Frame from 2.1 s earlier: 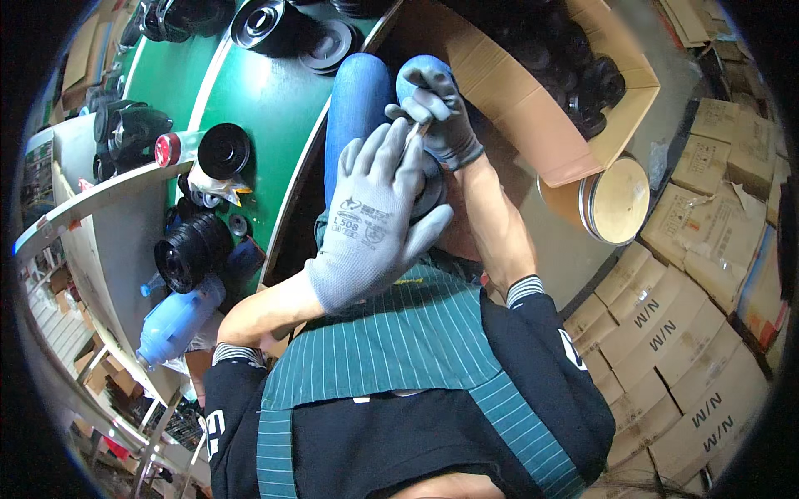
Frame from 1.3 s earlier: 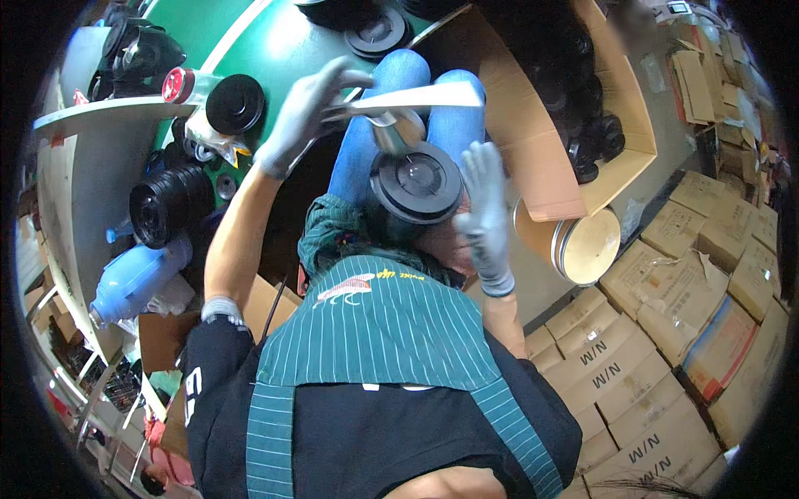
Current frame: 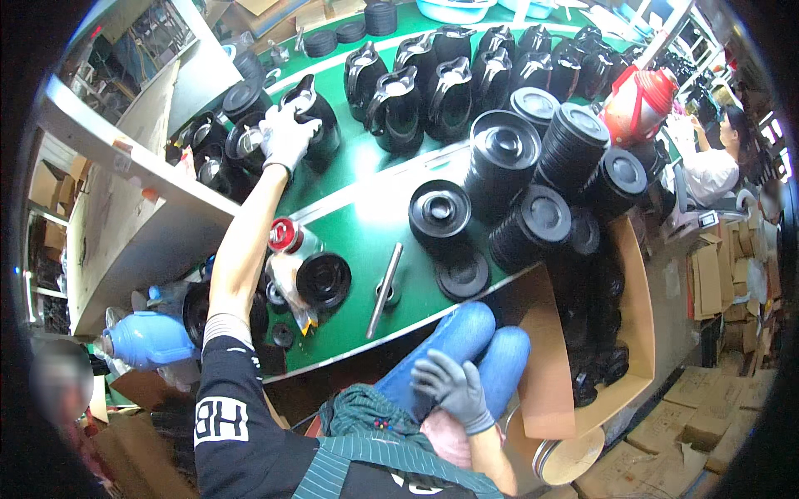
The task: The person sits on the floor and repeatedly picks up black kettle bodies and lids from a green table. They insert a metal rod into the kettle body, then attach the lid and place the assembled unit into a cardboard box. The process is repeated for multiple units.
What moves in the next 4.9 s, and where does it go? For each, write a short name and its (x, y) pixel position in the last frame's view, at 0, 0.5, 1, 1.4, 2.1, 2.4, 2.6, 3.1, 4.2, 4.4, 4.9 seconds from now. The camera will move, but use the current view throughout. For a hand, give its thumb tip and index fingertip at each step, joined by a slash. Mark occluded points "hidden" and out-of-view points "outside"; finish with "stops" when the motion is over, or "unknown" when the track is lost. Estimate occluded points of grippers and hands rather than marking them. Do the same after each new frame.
black kettle body: (311, 122) (332, 105) stops
black kettle body: (250, 147) (250, 147) (281, 134) (395, 358) (355, 357) (361, 347) (357, 350) (387, 391) (410, 400) (420, 405) (425, 407)
round black lid: (462, 274) (462, 274) (462, 274) (462, 274) (462, 274) (465, 272) (442, 281) (437, 415) (481, 428) (490, 425) (496, 437)
left hand: (321, 125)/(305, 105) (306, 112)/(288, 93) (266, 160)/(268, 141) (346, 382)/(363, 377) (343, 366)/(349, 342) (347, 373)/(352, 352) (346, 373)/(352, 352) (367, 391)/(390, 366) (376, 383)/(386, 352) (381, 391)/(396, 366) (387, 385)/(405, 359)
right hand: (471, 358)/(427, 352) (475, 365)/(435, 367) (462, 351)/(431, 336) (395, 401)/(397, 387) (425, 379)/(430, 357) (439, 276)/(478, 245) (427, 313)/(454, 271) (420, 450)/(439, 400) (493, 446)/(491, 388) (494, 423)/(482, 382) (502, 442)/(506, 391)

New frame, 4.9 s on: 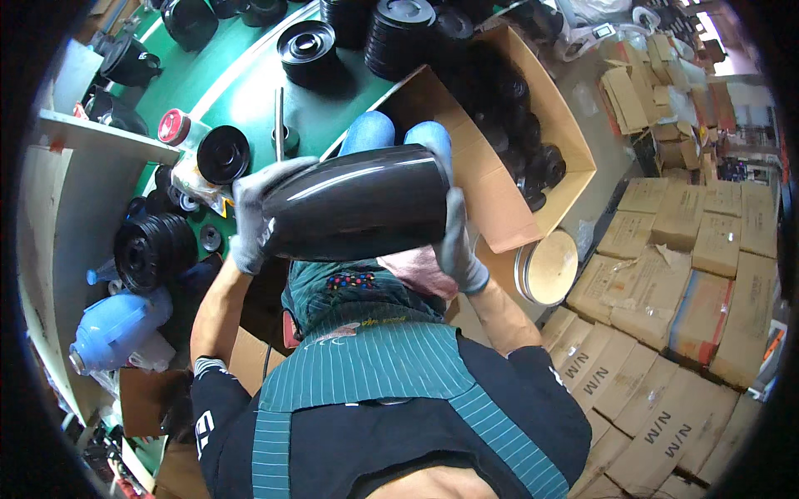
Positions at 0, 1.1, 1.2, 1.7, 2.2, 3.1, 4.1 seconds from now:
metal T-handle socket wrench: (282, 131) (280, 131) (270, 132) (405, 177) (402, 205) (418, 210) (403, 184)
black kettle body: (355, 205) (391, 227) (391, 220) (386, 237) stops
round black lid: (441, 196) (400, 198) (402, 192) (407, 204) (407, 204) (396, 218) (404, 218)
left hand: (308, 202)/(311, 165) (297, 162)/(269, 133) (280, 148)/(253, 129) (389, 193)/(408, 155) (384, 169)/(392, 143) (484, 196)/(484, 203) (406, 209)/(364, 203)
right hand: (450, 196)/(428, 153) (391, 210)/(389, 171) (397, 183)/(391, 151) (472, 141)/(446, 128) (443, 182)/(444, 183) (339, 290)/(368, 273) (479, 143)/(444, 118)

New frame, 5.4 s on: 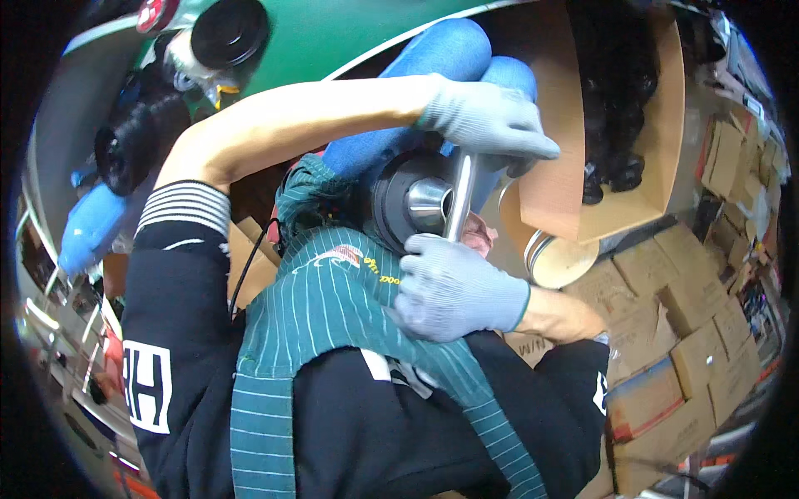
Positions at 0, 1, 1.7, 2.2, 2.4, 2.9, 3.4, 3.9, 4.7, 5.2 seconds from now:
metal T-handle socket wrench: (452, 200) (330, 9) (325, 22) (325, 22) (325, 22) (325, 22) (325, 22) (325, 22) (412, 68) (471, 173)
black kettle body: (390, 202) (410, 201) (465, 195) (346, 44) hidden hidden hidden hidden hidden hidden
black kettle body: hidden hidden hidden hidden hidden hidden hidden hidden (422, 211) (439, 231)
round black lid: (409, 200) (433, 180) (492, 222) (472, 22) outside hidden hidden hidden hidden hidden
left hand: (553, 159)/(512, 169) (330, 26)/(307, 3) (315, 140)/(302, 97) (285, 120)/(231, 95) unknown
right hand: (403, 315)/(415, 311) (410, 231)/(464, 175) (425, 256)/(561, 274) (490, 102)/(432, 55) (438, 101)/(396, 86) (442, 112)/(402, 112) (440, 111)/(400, 117) (547, 97)/outside (372, 201)/(484, 189) (537, 108)/(504, 64)

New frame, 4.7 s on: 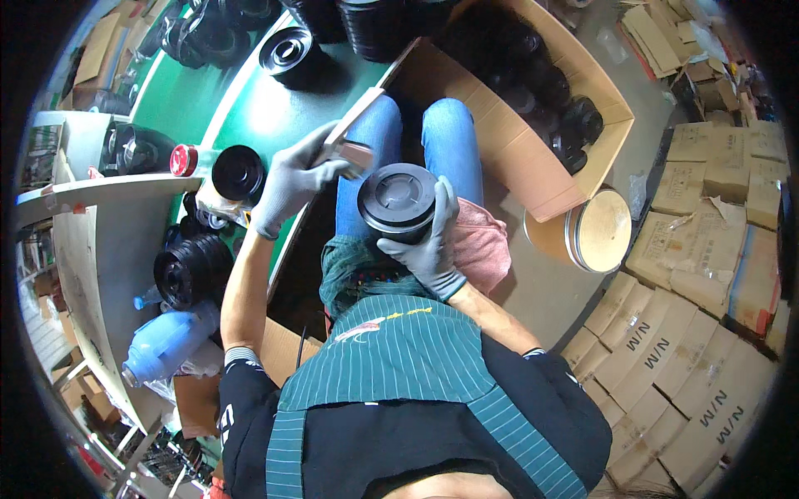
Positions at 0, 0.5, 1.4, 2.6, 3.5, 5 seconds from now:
metal T-handle socket wrench: (347, 137) (415, 168) (397, 176) (289, 133) hidden (290, 136)
black kettle body: (401, 212) (412, 211) (412, 211) (403, 224) (244, 127) hidden
black kettle body: (140, 150) (140, 150) (140, 150) (140, 150) (140, 150) (157, 72)
left hand: (342, 162)/(340, 129) (411, 199)/(398, 142) (395, 94)/(433, 121) (301, 142)/(287, 137) (246, 171)/(211, 158) (149, 113)/(142, 97)
right hand: (379, 245)/(444, 184) (434, 110)/(400, 104) (433, 286)/(456, 271) (410, 255)/(421, 179) (392, 84)/(345, 105) (331, 179)/(305, 137)

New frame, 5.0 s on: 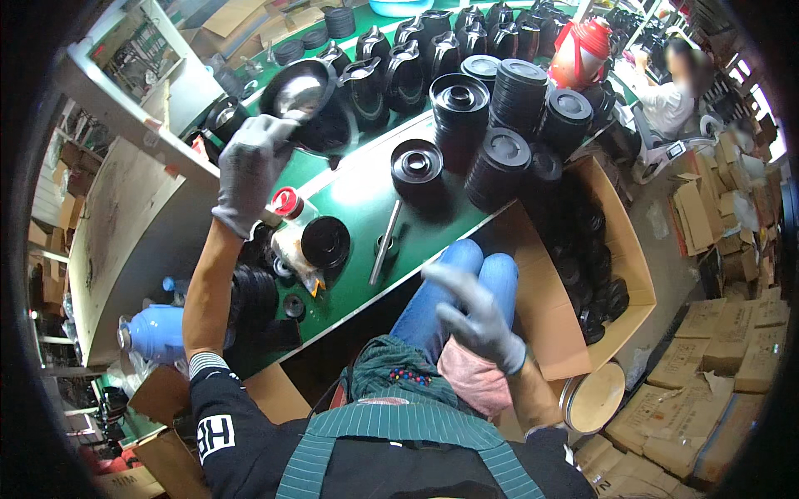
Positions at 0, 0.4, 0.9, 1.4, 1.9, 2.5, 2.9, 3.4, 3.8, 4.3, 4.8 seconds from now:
black kettle body: (310, 107) (437, 276) (414, 301) (346, 291) (386, 297) (408, 314) (421, 303) (420, 327) (422, 324) (426, 326) (482, 328)
round black lid: (416, 162) (416, 162) (416, 162) (423, 162) (423, 266) (477, 330) (496, 318) (495, 347) (492, 346) (502, 351) (539, 308)
left hand: (292, 146)/(294, 127) (391, 310)/(418, 297) (377, 299)/(376, 271) (342, 310)/(350, 297) (368, 311)/(378, 297) (395, 321)/(408, 305) (395, 307)/(397, 279) (386, 316)/(394, 293) (382, 311)/(390, 291) (387, 321)/(395, 297) (441, 350)/(457, 319)
right hand: (436, 311)/(430, 270) (447, 332)/(459, 312) (447, 345)/(464, 322) (437, 171)/(448, 184) (428, 312)/(438, 270) (475, 380)/(485, 337) (495, 340)/(497, 322) (503, 369)/(513, 293) (495, 357)/(503, 298) (506, 385)/(522, 304) (553, 318)/(538, 292)

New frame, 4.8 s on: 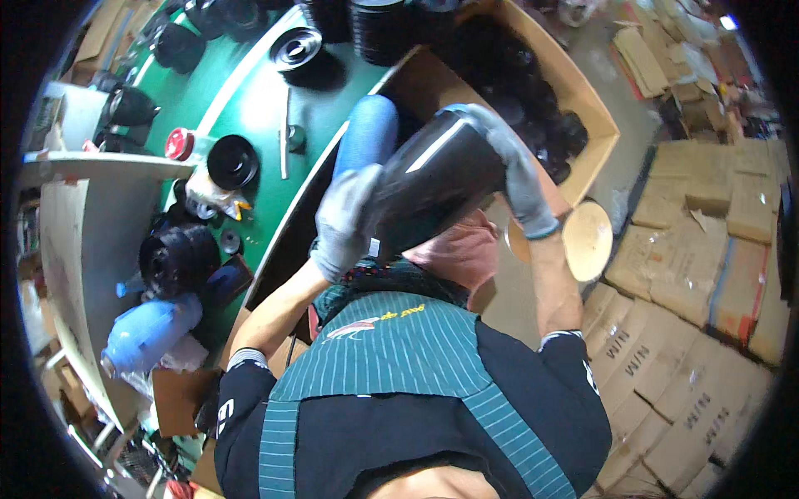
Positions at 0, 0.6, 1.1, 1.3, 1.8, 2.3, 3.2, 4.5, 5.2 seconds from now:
metal T-handle socket wrench: (288, 136) (344, 114) (423, 149) (418, 168) (413, 178) (445, 191) hidden (371, 181) (374, 139)
black kettle body: (427, 185) (402, 227) stops
round black lid: (474, 135) (412, 185) (442, 204) (434, 202) (403, 197) (376, 173) hidden (391, 207) (399, 188)
left hand: (381, 217)/(381, 173) (336, 134)/(335, 104) (454, 224)/(451, 163) (436, 196)/(422, 139) (436, 124)/(447, 143) (480, 123)/(489, 123) (392, 182)/(377, 180) (385, 196)/(354, 178) (365, 165)/(344, 155)
right hand: (494, 141)/(468, 119) (482, 144)/(449, 126) (426, 110)/(399, 102) (433, 116)/(409, 111) (436, 269)/(449, 265) (396, 238)/(375, 233) (435, 91)/(368, 91) (376, 151)/(390, 164) (418, 197)/(425, 174)

